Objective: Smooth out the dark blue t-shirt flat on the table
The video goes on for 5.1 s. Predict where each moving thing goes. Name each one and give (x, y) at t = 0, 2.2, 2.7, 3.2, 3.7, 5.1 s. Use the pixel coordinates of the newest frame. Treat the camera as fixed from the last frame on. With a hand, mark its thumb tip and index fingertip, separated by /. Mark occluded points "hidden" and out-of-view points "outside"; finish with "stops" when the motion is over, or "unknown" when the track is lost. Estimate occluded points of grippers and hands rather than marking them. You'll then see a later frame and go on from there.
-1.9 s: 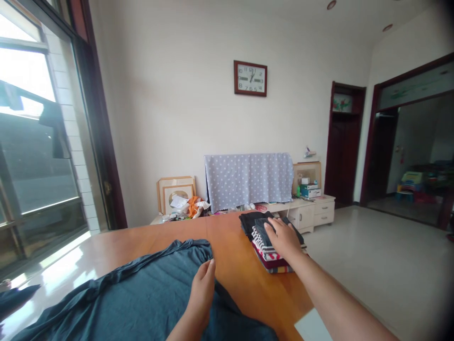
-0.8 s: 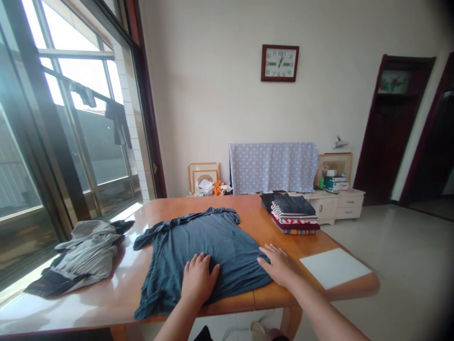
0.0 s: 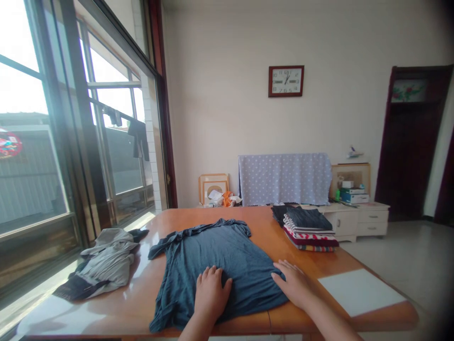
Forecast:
dark blue t-shirt: (211, 260) (211, 260) (223, 265) (224, 266) (229, 266) (230, 247)
left hand: (229, 280)/(222, 272) (205, 257)/(205, 255) (197, 237)/(196, 231) (198, 235)/(198, 234) (199, 231)/(200, 233) (211, 218)/(209, 210)
right hand: (276, 276)/(274, 266) (265, 247)/(267, 254) (255, 230)/(255, 229) (256, 228)/(257, 228) (266, 227)/(267, 227) (246, 207)/(245, 207)

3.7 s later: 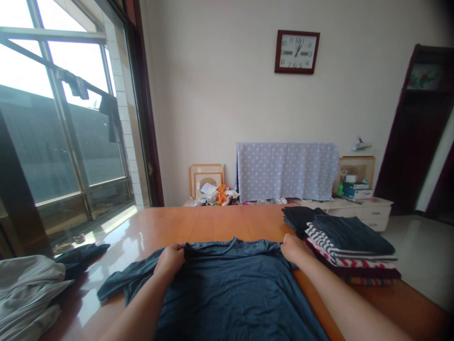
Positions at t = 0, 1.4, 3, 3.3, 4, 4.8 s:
dark blue t-shirt: (228, 301) (231, 271) (229, 339) (229, 339) outside outside
left hand: (183, 251)/(185, 251) (201, 229)/(199, 215) (147, 308)/(147, 307) outside outside unknown
right hand: (284, 243)/(285, 242) (252, 211)/(251, 211) (265, 295)/(260, 285) (309, 309)/(304, 303) outside outside

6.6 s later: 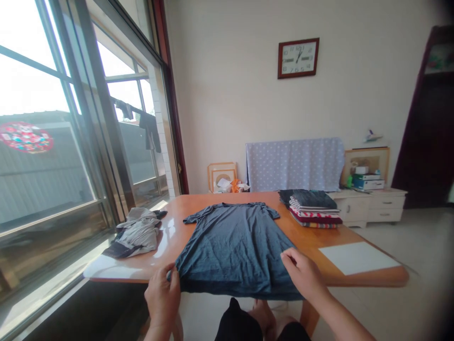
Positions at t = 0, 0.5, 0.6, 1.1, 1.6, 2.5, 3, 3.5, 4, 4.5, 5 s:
left hand: (174, 269)/(173, 267) (185, 266)/(183, 263) (184, 266)/(183, 264) (183, 266)/(182, 264) (173, 272)/(171, 270) (165, 272)/(164, 275) (188, 270)/(188, 265) (198, 265)/(197, 269) (215, 234)/(215, 239) (223, 216)/(223, 218) (230, 205)/(229, 207)
right hand: (284, 257)/(286, 265) (319, 289)/(305, 272) (318, 292)/(305, 278) (338, 277)/(333, 271) (331, 279)/(329, 274) (304, 274)/(304, 272) (288, 276)/(283, 271) (282, 265)/(280, 267) (274, 237)/(276, 243) (253, 219)/(252, 222) (246, 206)/(245, 208)

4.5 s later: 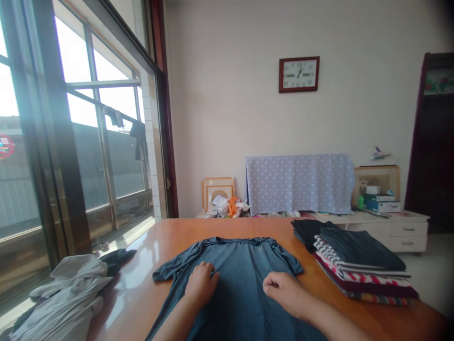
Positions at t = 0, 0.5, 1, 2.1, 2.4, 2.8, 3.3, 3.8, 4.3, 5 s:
dark blue t-shirt: (239, 294) (238, 291) (241, 293) (226, 292) (222, 291) (224, 289) (222, 286) (221, 287) (221, 290) (223, 291)
left hand: (217, 274)/(215, 274) (228, 245)/(226, 247) (226, 238)/(225, 234) (212, 228)/(213, 231) unknown
right hand: (268, 289)/(266, 294) (251, 248)/(250, 250) (251, 234)/(249, 230) (224, 231)/(221, 231) (222, 230)/(220, 229) stops

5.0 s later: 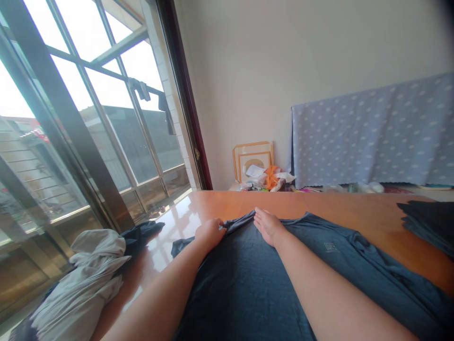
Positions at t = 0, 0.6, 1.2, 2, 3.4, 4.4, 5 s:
dark blue t-shirt: (262, 289) (263, 286) (264, 289) (264, 292) (270, 294) (283, 307) (283, 307)
left hand: (225, 230)/(224, 227) (219, 216)/(218, 212) (197, 231)/(192, 232) (182, 235)/(179, 241) (223, 218)/(222, 219) (255, 245)/(246, 231) (254, 245)/(245, 231)
right hand: (255, 208)/(254, 208) (254, 208)/(253, 208) (254, 207)/(253, 208) (255, 207)/(253, 208) (254, 207)/(253, 208) (281, 202)/(276, 202) (315, 196)/(311, 196)

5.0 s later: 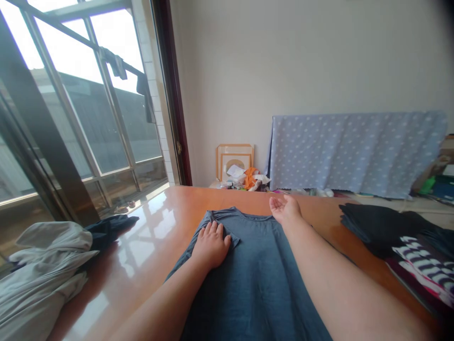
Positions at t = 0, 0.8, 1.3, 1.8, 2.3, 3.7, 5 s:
dark blue t-shirt: (252, 289) (252, 289) (269, 289) (263, 274) (263, 276) (256, 279) (256, 279)
left hand: (231, 237)/(223, 226) (230, 237)/(221, 227) (271, 228)/(268, 224) (316, 251)/(311, 242) (320, 264)/(315, 257) (325, 265)/(321, 252) (325, 264)/(321, 253)
right hand: (284, 196)/(281, 196) (310, 248)/(308, 252) (345, 249)/(338, 245) (344, 228)/(339, 227) (333, 225)/(323, 215) (346, 225)/(349, 214) (338, 245)/(339, 241)

